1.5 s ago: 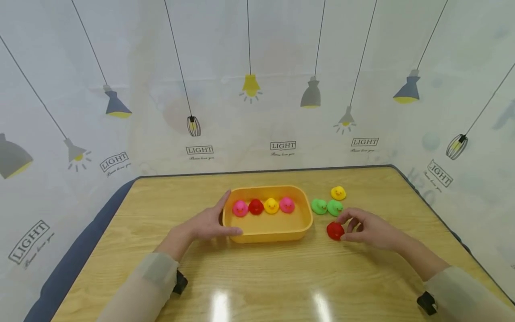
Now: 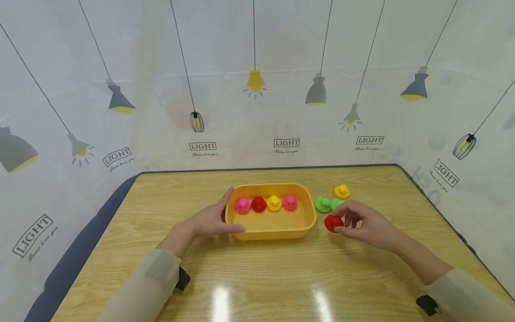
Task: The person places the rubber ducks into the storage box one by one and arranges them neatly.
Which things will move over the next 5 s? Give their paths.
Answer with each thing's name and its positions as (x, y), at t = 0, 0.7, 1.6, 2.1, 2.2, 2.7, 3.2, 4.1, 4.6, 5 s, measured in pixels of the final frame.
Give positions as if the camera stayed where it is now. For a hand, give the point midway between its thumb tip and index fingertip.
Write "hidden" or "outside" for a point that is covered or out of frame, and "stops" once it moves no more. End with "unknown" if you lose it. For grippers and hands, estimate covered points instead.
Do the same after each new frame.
red rubber duck: (333, 223) (294, 211) (254, 220) (244, 220) stops
right hand: (331, 221) (293, 208) (252, 216) (246, 217) (245, 217) (259, 206) (313, 198) (346, 202) (338, 203) (338, 206)

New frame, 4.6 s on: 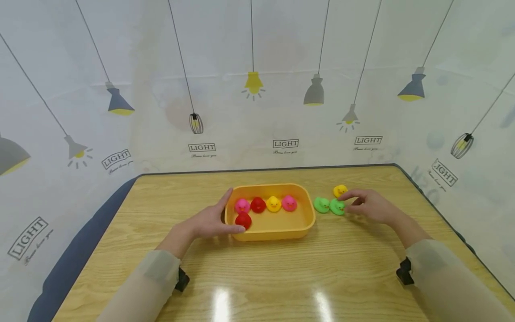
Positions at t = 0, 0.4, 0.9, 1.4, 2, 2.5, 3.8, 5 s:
green rubber duck: (338, 207) (339, 208) (343, 215) (344, 219) (330, 209) (303, 207) (261, 220) (259, 220)
right hand: (337, 203) (337, 206) (340, 211) (341, 218) (329, 209) (303, 206) (262, 217) (259, 217)

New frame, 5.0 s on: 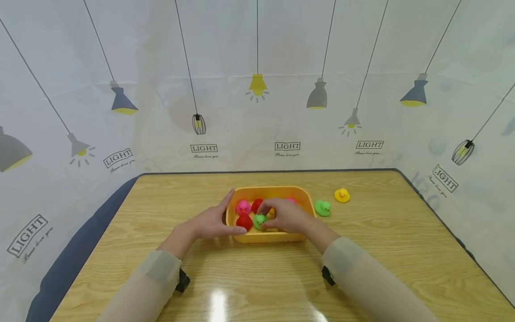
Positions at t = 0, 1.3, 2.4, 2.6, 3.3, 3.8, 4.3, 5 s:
yellow rubber duck: (342, 195) (342, 195) (342, 195) (342, 195) (341, 196) (343, 202) (346, 212) (339, 210)
right hand: (260, 219) (305, 214) (345, 194) (343, 192) (336, 193) (338, 198) (342, 209) (337, 207)

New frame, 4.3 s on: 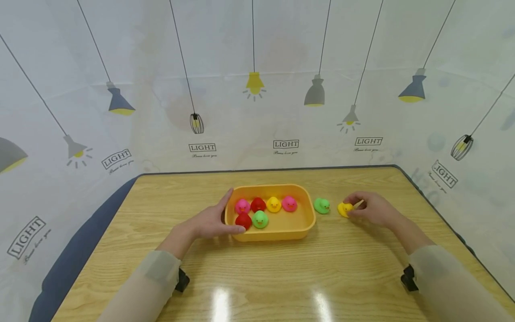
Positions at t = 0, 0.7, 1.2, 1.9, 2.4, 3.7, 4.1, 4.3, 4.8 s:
yellow rubber duck: (345, 209) (338, 207) (312, 203) (284, 208) (281, 212) (276, 219) stops
right hand: (341, 207) (336, 205) (312, 202) (284, 206) (280, 209) (277, 216) (277, 215) (280, 210) (305, 205)

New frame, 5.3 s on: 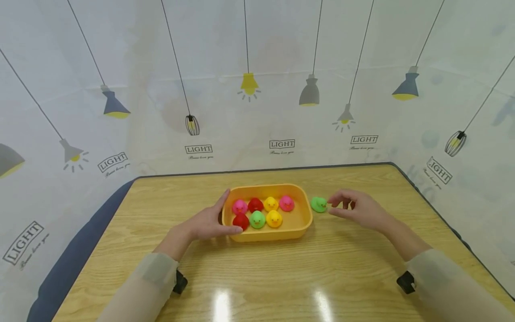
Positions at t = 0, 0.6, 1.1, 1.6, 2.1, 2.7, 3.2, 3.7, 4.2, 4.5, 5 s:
green rubber duck: (319, 205) (319, 205) (318, 204) (322, 206) (327, 213) (330, 213) (313, 201) (292, 211) (290, 218) stops
right hand: (326, 206) (328, 204) (319, 202) (322, 205) (326, 212) (329, 212) (313, 200) (293, 209) (290, 214) stops

